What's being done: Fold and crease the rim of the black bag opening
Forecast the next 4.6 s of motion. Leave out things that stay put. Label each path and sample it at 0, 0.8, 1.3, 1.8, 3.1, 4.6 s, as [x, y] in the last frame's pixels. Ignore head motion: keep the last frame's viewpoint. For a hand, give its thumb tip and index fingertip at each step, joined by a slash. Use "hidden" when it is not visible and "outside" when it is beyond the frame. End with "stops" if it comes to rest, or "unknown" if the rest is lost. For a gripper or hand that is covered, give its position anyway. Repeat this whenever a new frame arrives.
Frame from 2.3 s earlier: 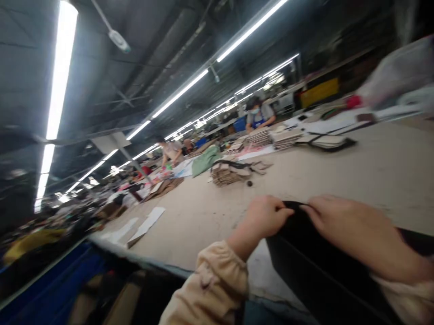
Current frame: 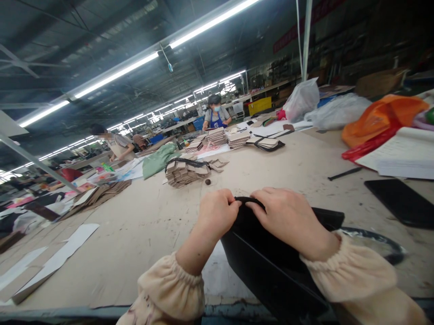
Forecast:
black handbag: [279, 259] [277, 261] [290, 268] [290, 266] [288, 261] [286, 260]
left hand: [238, 202]/[234, 208] [235, 223]/[222, 192] [238, 216]/[231, 201] [241, 208]/[241, 209] [239, 206]/[240, 210] [237, 205]/[236, 212]
right hand: [252, 203]/[257, 206] [248, 202]/[251, 210] [264, 201]/[266, 208] [263, 200]/[264, 207] [262, 198]/[263, 206] [252, 200]/[253, 204]

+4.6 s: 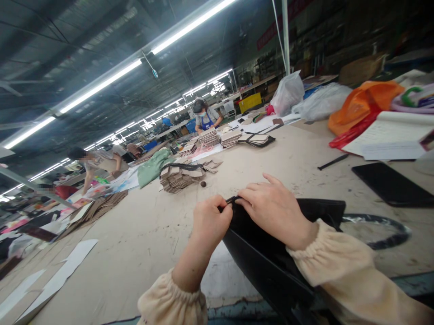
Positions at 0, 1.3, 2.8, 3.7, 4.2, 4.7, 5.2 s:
left hand: [228, 206]/[227, 213] [228, 208]/[228, 215] [230, 208]/[231, 216] [239, 214]/[239, 218] [238, 217]/[238, 220] [233, 208]/[231, 208] [234, 200]/[237, 201]
right hand: [241, 199]/[243, 203] [243, 202]/[234, 199] [251, 203]/[233, 204] [251, 203]/[237, 205] [250, 210]/[234, 214] [252, 201]/[238, 194] [251, 202]/[239, 198]

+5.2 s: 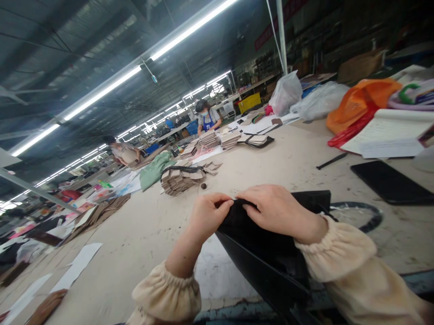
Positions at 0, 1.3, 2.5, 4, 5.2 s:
left hand: [231, 202]/[235, 203] [231, 203]/[234, 209] [227, 209]/[234, 212] [228, 207]/[232, 213] [233, 207]/[231, 208]
right hand: [248, 204]/[237, 200] [238, 208]/[236, 214] [241, 212]/[242, 220] [253, 205]/[235, 190] [247, 205]/[240, 200]

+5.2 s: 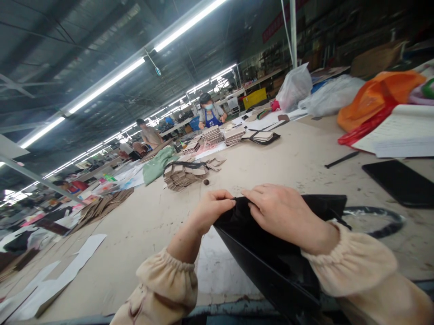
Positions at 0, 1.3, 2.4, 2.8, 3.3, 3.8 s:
left hand: [237, 204]/[235, 205] [239, 213]/[229, 211] [228, 206]/[226, 217] [227, 208]/[225, 218] [228, 208]/[224, 218] [230, 215]/[227, 220]
right hand: [252, 202]/[245, 198] [254, 201]/[246, 197] [243, 202]/[240, 196] [238, 202]/[236, 202] [238, 202]/[234, 201] [240, 201]/[233, 197]

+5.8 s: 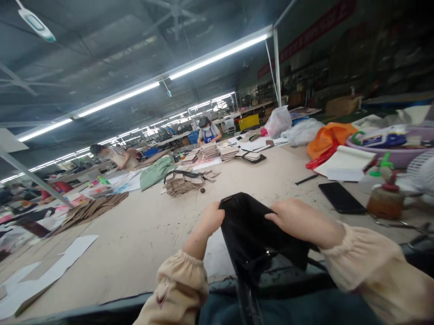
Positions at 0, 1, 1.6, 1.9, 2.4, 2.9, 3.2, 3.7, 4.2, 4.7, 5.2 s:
black handbag: [261, 239] [239, 267] [237, 261] [239, 260] [239, 260] [240, 260] stops
right hand: [267, 215]/[278, 221] [229, 215]/[228, 212] [225, 208]/[231, 211] [227, 207]/[230, 209] [224, 208]/[228, 212] [225, 206]/[228, 209] [226, 205]/[229, 208] [227, 204]/[230, 203] [240, 215]/[237, 200] [239, 212]/[240, 210] [240, 206]/[243, 211]

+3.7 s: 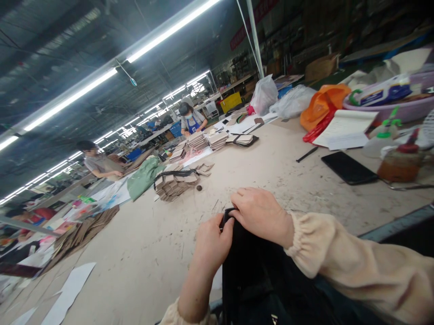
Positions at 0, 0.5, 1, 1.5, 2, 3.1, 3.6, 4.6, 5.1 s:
left hand: [229, 220]/[230, 227] [231, 215]/[234, 212] [230, 213]/[233, 213] [229, 211]/[229, 218] [234, 215]/[235, 206] [234, 209]/[235, 212] [234, 211]/[237, 214] [237, 213]/[243, 214] [236, 210]/[238, 214]
right hand: [234, 210]/[237, 208] [253, 221]/[245, 202] [251, 217]/[251, 213] [250, 210]/[254, 213] [252, 212]/[253, 213] [251, 209]/[255, 212] [251, 211]/[247, 211] [250, 209]/[252, 215] [250, 208]/[252, 211]

